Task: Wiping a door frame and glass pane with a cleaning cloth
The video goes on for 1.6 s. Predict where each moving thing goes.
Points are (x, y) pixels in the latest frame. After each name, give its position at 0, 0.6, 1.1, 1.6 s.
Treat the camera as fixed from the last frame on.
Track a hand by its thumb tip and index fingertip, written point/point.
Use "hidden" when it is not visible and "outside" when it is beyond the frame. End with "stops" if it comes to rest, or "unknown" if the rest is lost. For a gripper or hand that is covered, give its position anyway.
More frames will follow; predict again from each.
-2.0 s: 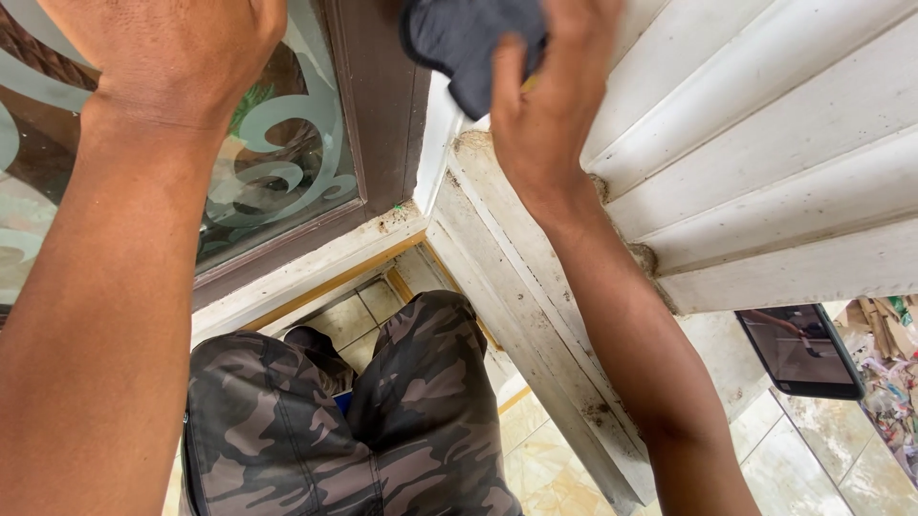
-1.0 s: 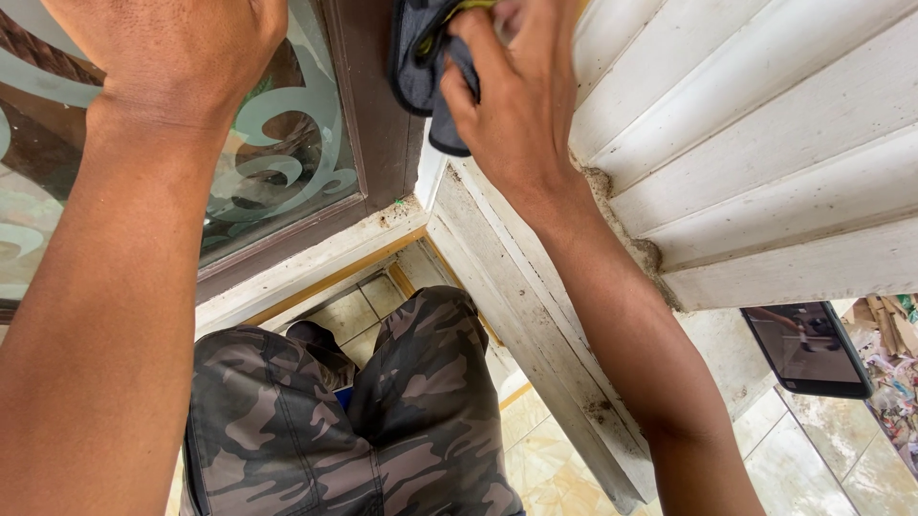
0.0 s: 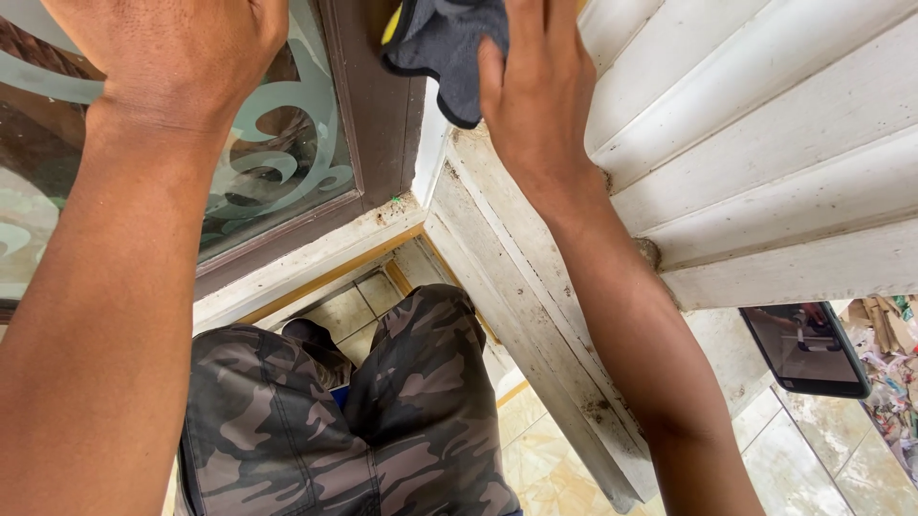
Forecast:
grey and yellow cleaning cloth: (445, 50) (420, 98) (415, 86) (421, 70)
left hand: outside outside outside/(222, 9) outside/(231, 15)
right hand: (490, 39)/outside (436, 88)/(444, 49) (441, 81)/(441, 37) (452, 47)/outside

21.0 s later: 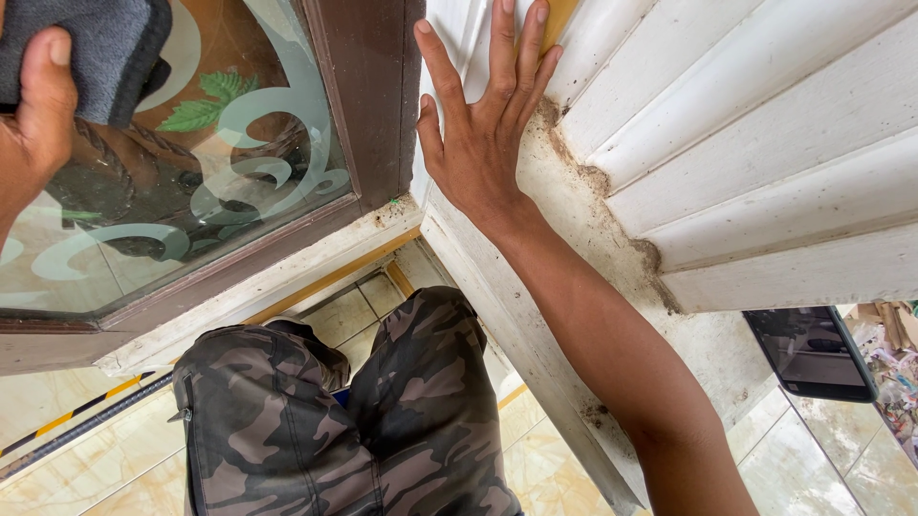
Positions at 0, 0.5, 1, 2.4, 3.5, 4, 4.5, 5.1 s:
grey and yellow cleaning cloth: hidden hidden hidden (488, 34) (385, 80) (386, 77) (369, 84) (410, 64)
right hand: (442, 94)/(422, 48) (447, 95)/(428, 49) (445, 99)/(423, 51) (496, 32)/outside (398, 118)/(375, 64) (395, 127)/(352, 83) (390, 134)/(342, 101) (369, 150)/(370, 77)

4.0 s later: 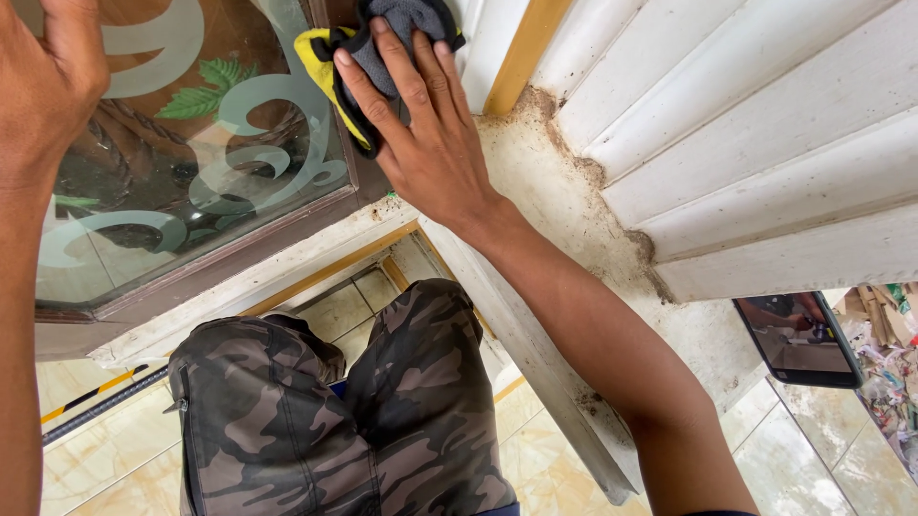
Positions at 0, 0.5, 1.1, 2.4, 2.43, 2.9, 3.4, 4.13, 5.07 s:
grey and yellow cleaning cloth: (376, 64) (359, 71) (399, 53) (400, 48) (405, 47) (371, 86) (397, 53) (383, 73) (387, 64)
left hand: (54, 26)/(24, 14) (34, 17)/outside (34, 26)/(15, 3) (45, 41)/(20, 34) (45, 41)/(20, 34) (59, 28)/(24, 8) (6, 17)/outside (4, 14)/outside (51, 33)/(36, 40)
right hand: (385, 116)/(341, 70) (380, 123)/(330, 88) (359, 139)/(359, 64) (384, 106)/(366, 50) (390, 100)/(371, 45) (367, 145)/(357, 74) (377, 121)/(371, 48) (359, 137)/(345, 62) (361, 129)/(336, 73)

